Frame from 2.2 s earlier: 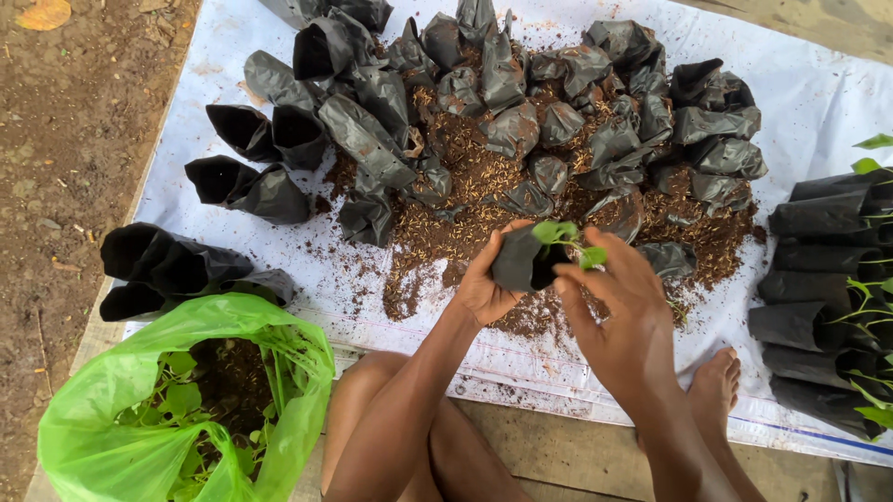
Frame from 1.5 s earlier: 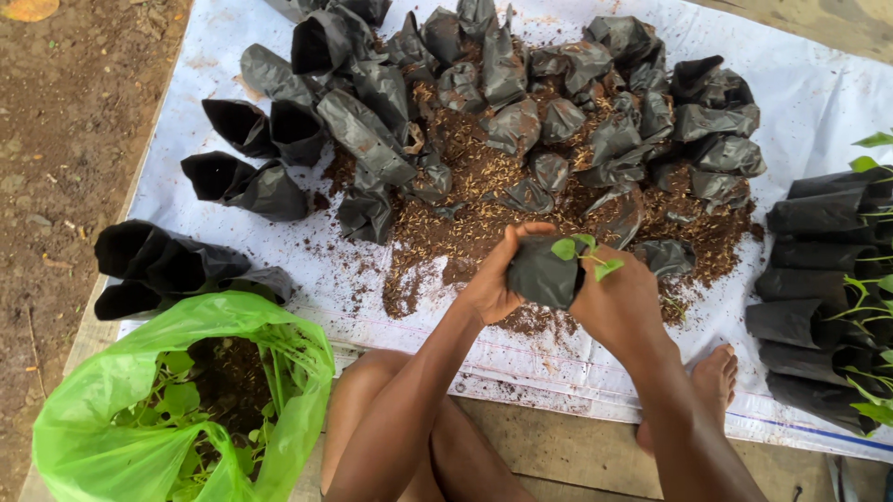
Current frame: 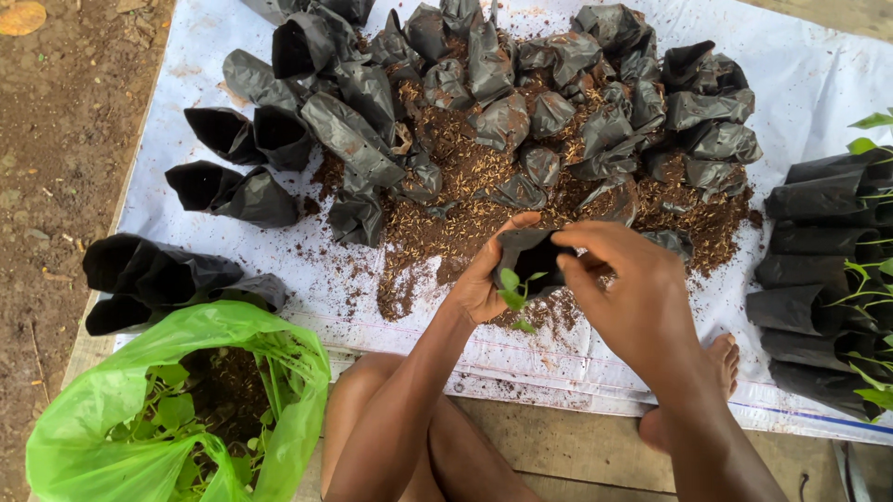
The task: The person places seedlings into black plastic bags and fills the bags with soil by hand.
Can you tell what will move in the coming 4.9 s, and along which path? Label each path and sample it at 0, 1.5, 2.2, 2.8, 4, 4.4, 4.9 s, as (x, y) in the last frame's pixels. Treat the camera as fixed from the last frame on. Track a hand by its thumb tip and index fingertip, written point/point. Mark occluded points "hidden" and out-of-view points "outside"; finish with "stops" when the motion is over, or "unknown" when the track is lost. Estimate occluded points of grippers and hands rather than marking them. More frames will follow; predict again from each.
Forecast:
black plastic bag with seedling: (532, 262) (499, 223) (511, 247) (516, 229) (508, 216) (498, 219) (504, 230)
left hand: (492, 239)/(543, 213) (456, 212)/(494, 181) (468, 237)/(514, 202) (471, 219)/(508, 189) (464, 207)/(504, 179) (455, 212)/(497, 176) (457, 220)/(498, 184)
right hand: (566, 257)/(559, 240) (603, 214)/(598, 201) (496, 228)/(500, 223) (668, 132)/(638, 163) (639, 200)/(588, 159) (567, 230)/(550, 222) (595, 206)/(576, 209)

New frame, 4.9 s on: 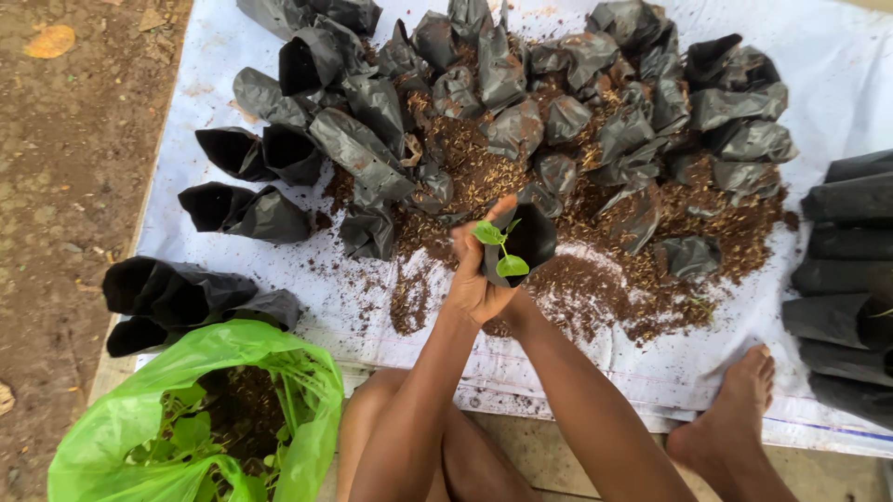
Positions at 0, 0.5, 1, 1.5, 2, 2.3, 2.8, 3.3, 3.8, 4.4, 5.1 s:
black plastic bag with seedling: (518, 244) (533, 246) (527, 245) (530, 241) (517, 234) (508, 228) (512, 238) (525, 242) (521, 240) (541, 261) (527, 284)
left hand: (469, 235)/(511, 196) (488, 236)/(523, 205) (489, 234)/(524, 204) (485, 231)/(523, 202) (474, 222)/(514, 193) (460, 217)/(503, 188) (465, 235)/(508, 199) (479, 230)/(522, 199) (485, 228)/(521, 202) (502, 219)/(552, 221) (491, 218)/(530, 226)
right hand: (614, 215)/(594, 219) (676, 167)/(649, 194) (652, 173)/(607, 202) (701, 227)/(598, 183) (596, 251)/(594, 234) (561, 210)/(565, 193) (508, 238)/(512, 222) (633, 183)/(609, 207) (631, 183)/(583, 200) (498, 294)/(535, 248) (491, 301)/(512, 252)

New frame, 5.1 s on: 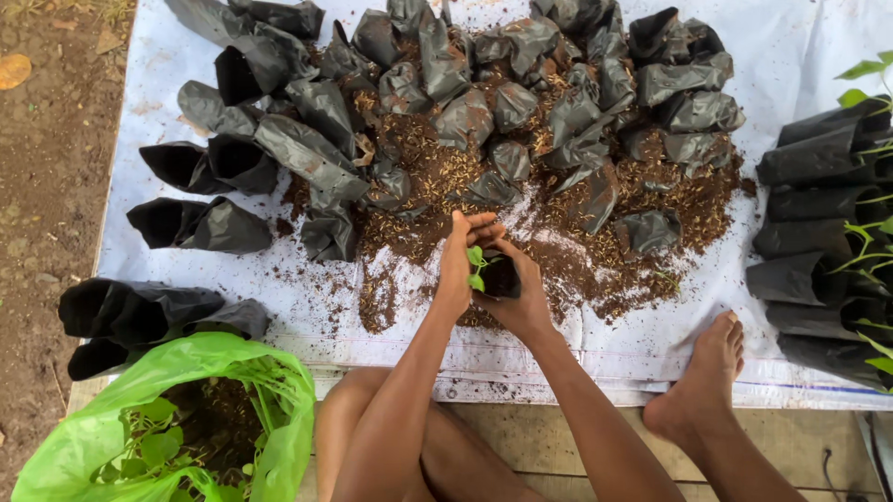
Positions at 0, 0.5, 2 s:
black plastic bag with seedling: (495, 273) (493, 273) (499, 245)
right hand: (462, 293)/(478, 243) (467, 287)/(491, 241) (454, 255)/(493, 221)

